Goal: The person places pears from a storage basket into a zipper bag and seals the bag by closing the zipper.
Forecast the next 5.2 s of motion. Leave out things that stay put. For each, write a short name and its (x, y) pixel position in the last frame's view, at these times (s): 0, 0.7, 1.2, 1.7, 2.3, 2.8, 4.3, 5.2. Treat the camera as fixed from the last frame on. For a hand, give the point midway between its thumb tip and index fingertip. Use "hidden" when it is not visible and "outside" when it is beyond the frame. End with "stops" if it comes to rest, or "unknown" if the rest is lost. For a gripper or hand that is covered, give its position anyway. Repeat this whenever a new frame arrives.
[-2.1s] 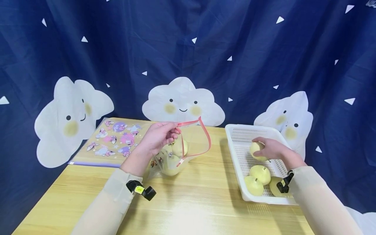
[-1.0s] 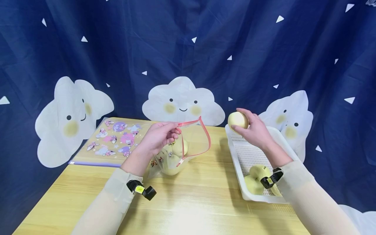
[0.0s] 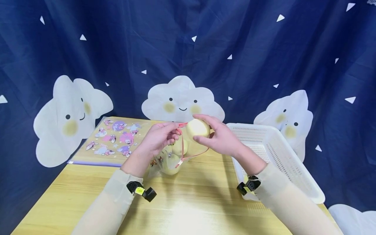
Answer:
clear Mickey Mouse bag with red zipper: (175, 151) (175, 151) (175, 151) (175, 151) (175, 151) (176, 151) (177, 152) (192, 166)
yellow pear: (198, 130) (189, 144) (182, 149) (181, 149) hidden hidden hidden hidden
left hand: (180, 126) (180, 126) (181, 126) (180, 126) (178, 125) (178, 126) (178, 125) (196, 141)
right hand: (193, 127) (184, 144) (181, 151) (182, 149) (188, 149) (195, 150) (196, 161) (218, 140)

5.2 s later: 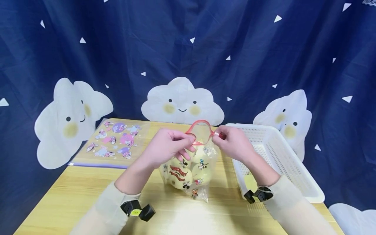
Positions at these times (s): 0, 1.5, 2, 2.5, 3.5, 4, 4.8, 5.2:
clear Mickey Mouse bag with red zipper: (191, 166) (193, 167) (195, 161) (196, 155) (195, 160) stops
left hand: (194, 141) (184, 144) (170, 132) (161, 131) (161, 142) (159, 145) (166, 137) (197, 136)
right hand: (216, 140) (217, 143) (227, 144) (235, 143) (234, 146) (234, 150) (232, 146) (232, 146)

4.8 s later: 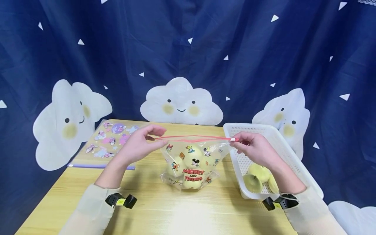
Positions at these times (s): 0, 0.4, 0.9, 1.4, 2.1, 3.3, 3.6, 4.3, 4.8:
left hand: (165, 137) (196, 136) (230, 140) (232, 141) (228, 143) (207, 139) (199, 137) (186, 137) (177, 137)

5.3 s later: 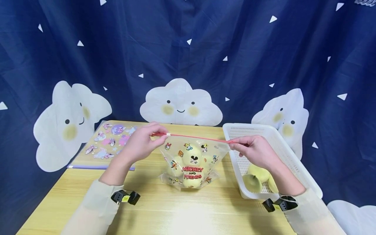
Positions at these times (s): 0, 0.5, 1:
left hand: (166, 136) (158, 136) unknown

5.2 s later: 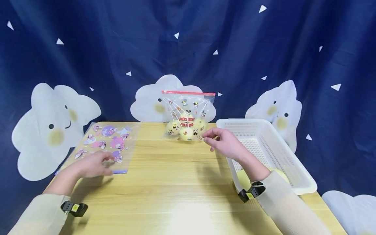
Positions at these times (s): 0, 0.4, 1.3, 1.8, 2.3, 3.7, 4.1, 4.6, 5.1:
clear cartoon bag with purple zipper: (103, 144) (103, 147) (137, 171) (170, 164) (175, 164) (178, 159) (179, 160) (177, 160) (175, 160)
left hand: (112, 166) (101, 176) (161, 149) (188, 137) (191, 139) (163, 130) (170, 136) (168, 136) (167, 133)
right hand: (202, 140) (204, 140) (200, 139) (189, 145) (191, 143) (211, 139) (209, 140) (208, 142) (211, 142)

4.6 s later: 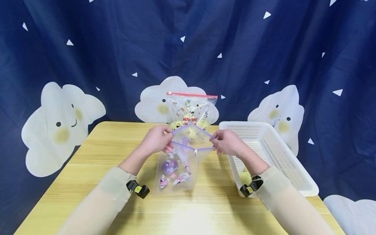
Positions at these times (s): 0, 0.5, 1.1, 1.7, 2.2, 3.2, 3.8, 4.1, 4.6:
clear cartoon bag with purple zipper: (181, 160) (179, 160) (176, 162) (175, 162) stops
yellow pear: (255, 169) (255, 169) (255, 169) (255, 169) (255, 169) (256, 172) (249, 150) (246, 135) (227, 127)
left hand: (172, 136) (171, 133) (180, 135) (179, 137) stops
right hand: (211, 142) (214, 143) (213, 139) (236, 141) (245, 158) (249, 169) (244, 146) (244, 130) (227, 122)

